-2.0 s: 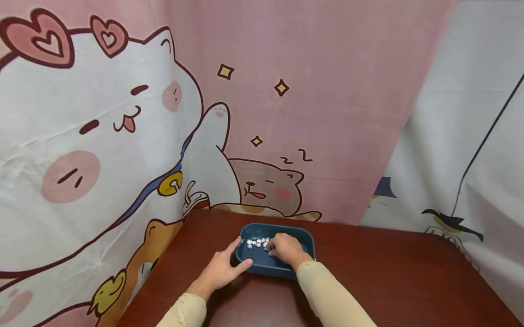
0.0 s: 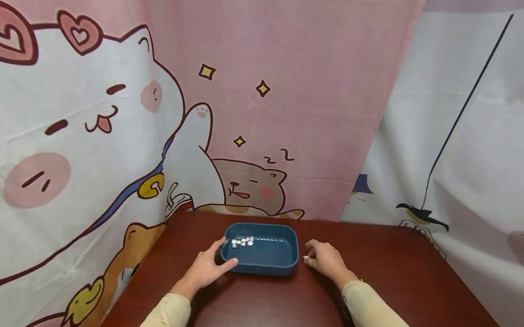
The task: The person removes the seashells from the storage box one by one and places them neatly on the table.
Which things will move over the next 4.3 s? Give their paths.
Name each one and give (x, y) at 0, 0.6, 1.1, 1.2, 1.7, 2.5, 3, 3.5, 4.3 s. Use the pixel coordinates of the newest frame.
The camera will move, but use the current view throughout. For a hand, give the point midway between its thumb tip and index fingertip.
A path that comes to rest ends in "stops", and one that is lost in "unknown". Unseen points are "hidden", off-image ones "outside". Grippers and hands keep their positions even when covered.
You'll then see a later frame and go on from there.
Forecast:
right hand: (311, 255) (312, 255) (303, 224) (282, 219) (251, 244) (260, 249) (262, 253) (316, 242) (318, 257)

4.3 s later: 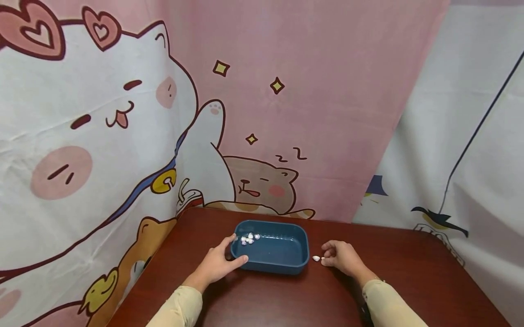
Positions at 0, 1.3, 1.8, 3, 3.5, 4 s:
right hand: (328, 258) (296, 221) (254, 241) (270, 255) (267, 255) (267, 246)

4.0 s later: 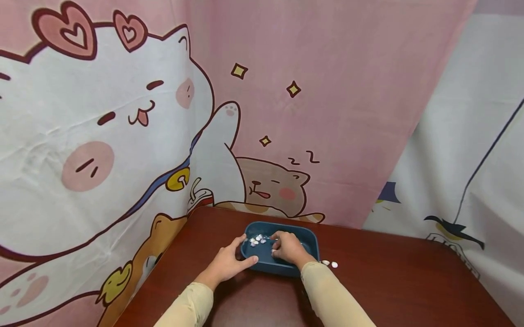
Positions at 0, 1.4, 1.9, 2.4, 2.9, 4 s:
right hand: (277, 248) (349, 258) (348, 254) (276, 232) (267, 240) (265, 242)

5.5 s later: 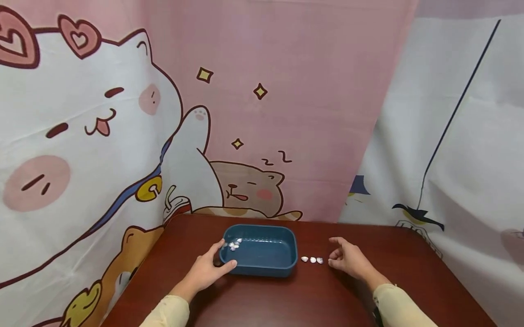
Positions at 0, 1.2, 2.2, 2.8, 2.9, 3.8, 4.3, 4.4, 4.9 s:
small purplish seashell: hidden hidden hidden (260, 260) (261, 261) (306, 261) (333, 261) stops
right hand: (335, 252) (286, 224) (244, 249) (260, 248) (262, 246) (278, 236) (338, 258) (337, 258) (338, 233)

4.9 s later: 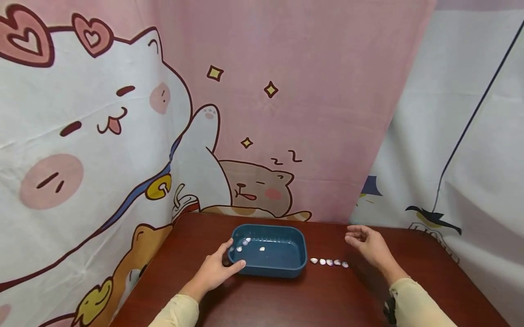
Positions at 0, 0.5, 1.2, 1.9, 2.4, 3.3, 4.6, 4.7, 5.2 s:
small cream seashell: (262, 249) (262, 249) hidden hidden hidden hidden (350, 264) stops
right hand: (349, 235) (268, 242) (265, 246) (267, 248) (268, 252) (270, 247) (354, 257) (352, 250) (262, 238)

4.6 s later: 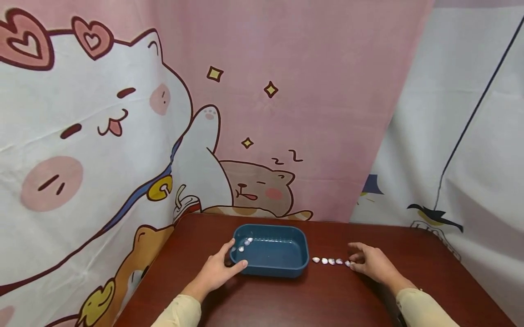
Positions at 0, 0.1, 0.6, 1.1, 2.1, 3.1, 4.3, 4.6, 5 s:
pale pink seashell: (250, 239) (250, 239) (250, 239) hidden hidden hidden (359, 266) stops
right hand: (357, 256) (355, 249) (263, 238) (252, 243) (273, 252) (272, 255) (364, 258) (359, 249) (269, 243)

